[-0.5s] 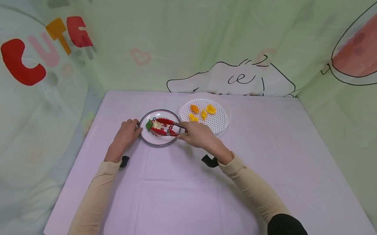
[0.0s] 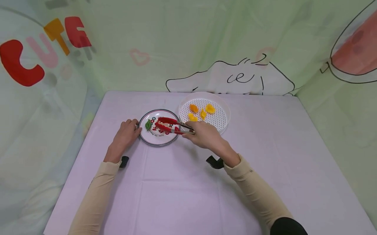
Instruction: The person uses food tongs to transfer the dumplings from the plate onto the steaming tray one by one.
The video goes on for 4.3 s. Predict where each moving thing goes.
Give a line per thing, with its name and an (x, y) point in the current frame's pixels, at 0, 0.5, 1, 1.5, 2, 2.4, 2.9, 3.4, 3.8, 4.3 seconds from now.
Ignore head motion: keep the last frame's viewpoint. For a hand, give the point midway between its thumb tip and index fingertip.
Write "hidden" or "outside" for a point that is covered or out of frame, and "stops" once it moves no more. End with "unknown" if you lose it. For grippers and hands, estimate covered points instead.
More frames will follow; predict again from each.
red-tipped metal food tongs: (178, 128) (182, 131) (187, 133) (186, 132) (205, 123) (216, 124) (218, 125) (213, 117) (190, 119) (167, 128)
white dumpling: (166, 126) (172, 131) (170, 128) (170, 127) (190, 117) (203, 120) (206, 123) stops
right hand: (192, 133) (198, 136) (202, 137) (202, 135) (222, 127) (234, 128) (235, 129) (230, 122) (208, 124) (184, 134)

